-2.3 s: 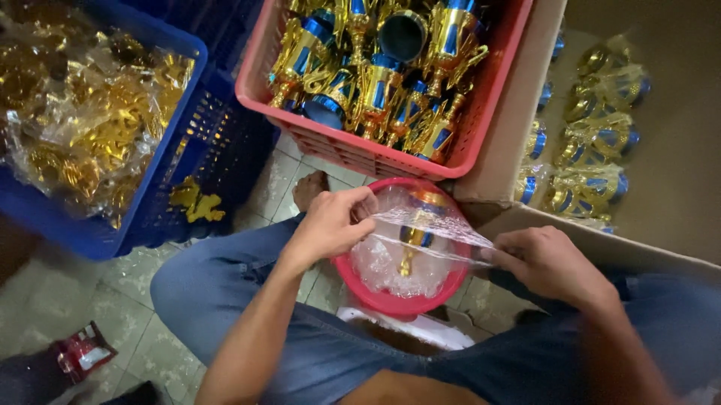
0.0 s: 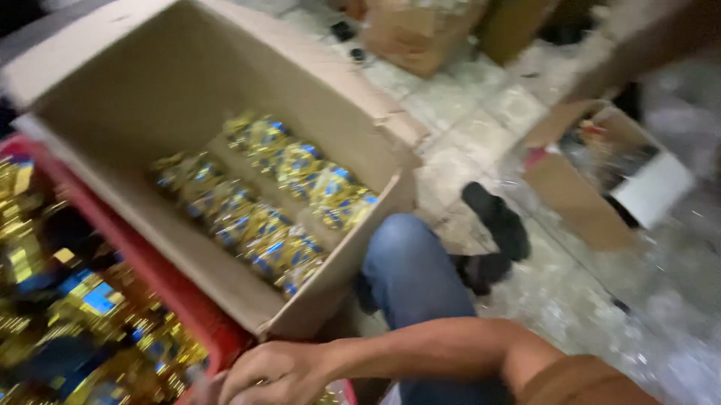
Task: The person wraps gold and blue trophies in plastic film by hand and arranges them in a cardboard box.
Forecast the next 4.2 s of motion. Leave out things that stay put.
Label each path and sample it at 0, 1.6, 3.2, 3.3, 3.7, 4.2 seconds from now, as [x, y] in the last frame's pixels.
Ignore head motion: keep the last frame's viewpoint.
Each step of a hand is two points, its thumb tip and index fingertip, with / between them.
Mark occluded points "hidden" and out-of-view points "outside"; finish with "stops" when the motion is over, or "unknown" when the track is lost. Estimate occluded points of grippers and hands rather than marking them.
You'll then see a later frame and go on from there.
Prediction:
gold and blue lidded trophy in clear plastic: [329, 397] outside hidden outside outside outside
right hand: [234, 400]/outside outside outside outside outside outside

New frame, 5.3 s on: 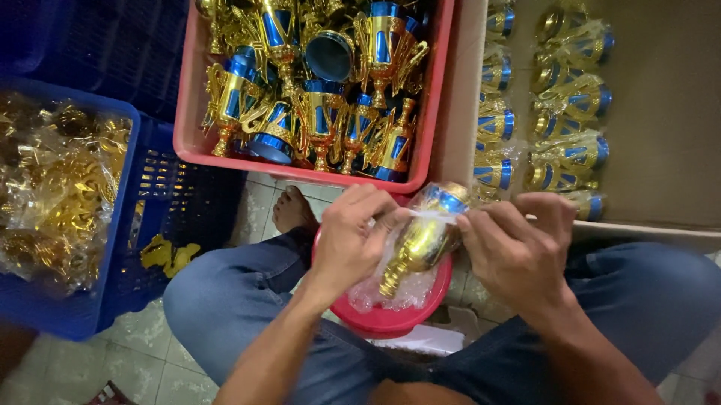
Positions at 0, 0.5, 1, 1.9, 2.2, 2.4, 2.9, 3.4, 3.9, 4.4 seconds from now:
gold and blue lidded trophy in clear plastic: [422, 236] [413, 227] [431, 220] [434, 226] [437, 220] [441, 221] [436, 227] [435, 235] [438, 221] [433, 211]
left hand: [410, 212]/[396, 226] [406, 205]/[396, 217] [444, 243]/[436, 243] [437, 235]/[439, 234] [437, 228]/[440, 225] [435, 221]/[438, 217] [443, 221]/[441, 222] [450, 226]/[452, 227] [448, 215]/[447, 216] [427, 199]/[421, 203]
right hand: [465, 216]/[470, 222] [455, 227]/[440, 252] [432, 243]/[438, 243] [453, 219]/[449, 245] [447, 227]/[466, 236] [444, 222]/[438, 224] [451, 226]/[447, 219] [441, 246]/[456, 239] [455, 227]/[460, 214] [460, 224]/[469, 237]

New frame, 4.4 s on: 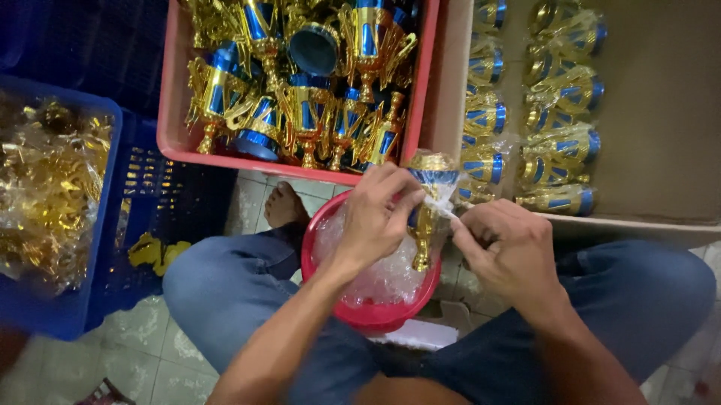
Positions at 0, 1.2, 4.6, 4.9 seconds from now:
gold and blue lidded trophy in clear plastic: [429, 205] [444, 213] outside outside
left hand: [423, 193]/[417, 197] [466, 247]/[451, 179] [324, 82]/[341, 97] [382, 46]/[372, 42]
right hand: [457, 218]/[466, 231] [477, 253]/[556, 159] unknown

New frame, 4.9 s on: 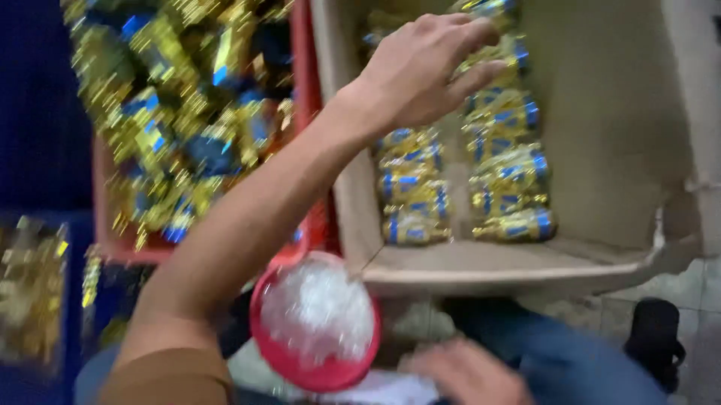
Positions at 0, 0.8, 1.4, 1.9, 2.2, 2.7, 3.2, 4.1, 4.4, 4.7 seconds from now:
clear plastic bag: hidden hidden [456, 217] [578, 153] [631, 107] [627, 167] [656, 150] [687, 116] [647, 104] [537, 1]
left hand: [505, 64]/[486, 48] [505, 30]/[491, 40] [518, 99]/[477, 88] [524, 125]/[514, 116] [581, 106]/[516, 143] [582, 150]/[571, 96] [570, 134]/[558, 130] [535, 114]/[529, 94] [633, 150]/[598, 132] outside/[437, 10]
right hand: [422, 382]/[400, 371] [438, 201]/[437, 181] [482, 203]/[489, 201] [698, 90]/[715, 105] [565, 169]/[623, 140] outside/[720, 131] outside outside [658, 143]/[661, 135] [708, 118]/outside

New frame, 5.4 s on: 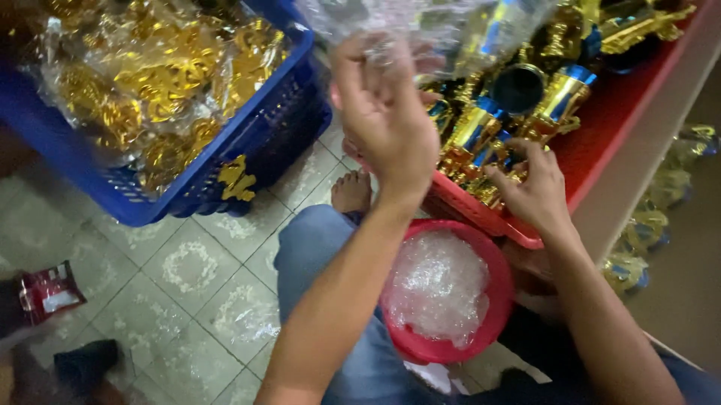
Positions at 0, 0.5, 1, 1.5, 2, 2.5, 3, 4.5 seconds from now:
clear plastic bag: [434, 25] [438, 40] [467, 53] [547, 29] [377, 26] [314, 10] [324, 12] [357, 10]
gold and blue trophy cup: [519, 88] [523, 101] [595, 90] [567, 129] [487, 90] [415, 52] [426, 60] [449, 73]
left hand: [399, 50]/[385, 35] [405, 52]/[401, 42] [404, 59]/[406, 45] [506, 55]/[516, 74] [358, 39]/[363, 18] [282, 36]/[321, 55] [296, 42]/[327, 52] [322, 34]/[352, 57]
right hand: [488, 169]/[507, 144] [515, 125]/[538, 99] [594, 113]/[620, 103] [603, 198]/[612, 138] [611, 81]/[593, 83] [523, 97]/[529, 103] [510, 108]/[517, 126] [453, 129]/[481, 134]

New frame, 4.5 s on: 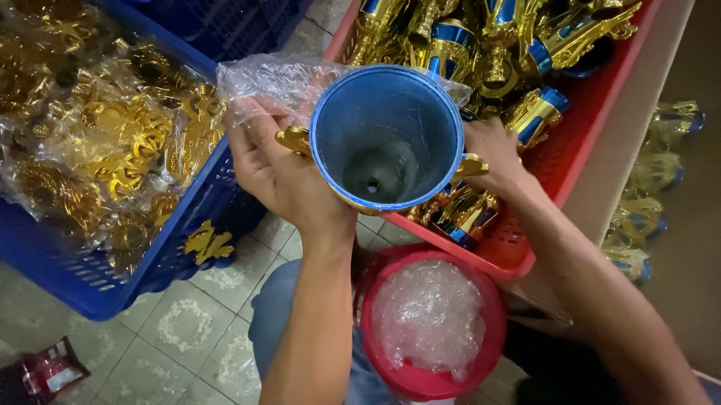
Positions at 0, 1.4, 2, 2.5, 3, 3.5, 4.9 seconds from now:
clear plastic bag: [282, 84] [281, 82] [265, 81] [254, 74] [308, 99] [507, 141] [514, 154]
gold and blue trophy cup: [385, 141] [400, 143] [395, 143] [400, 138] [447, 176] [571, 241] [583, 263]
round gold trophy lid: hidden hidden hidden hidden [565, 131] [639, 241] [649, 281]
left hand: [250, 115]/[285, 132] [248, 108]/[288, 123] [240, 102]/[280, 118] [258, 103]/[279, 105] [319, 121]/[346, 116] [522, 158]/[522, 181] [547, 173]/[546, 193]
right hand: [426, 152]/[458, 151] [479, 205]/[488, 193] [483, 128]/[485, 136] [478, 111]/[488, 129] [606, 122]/[611, 135] [651, 290]/[658, 277] [630, 317]/[682, 270]

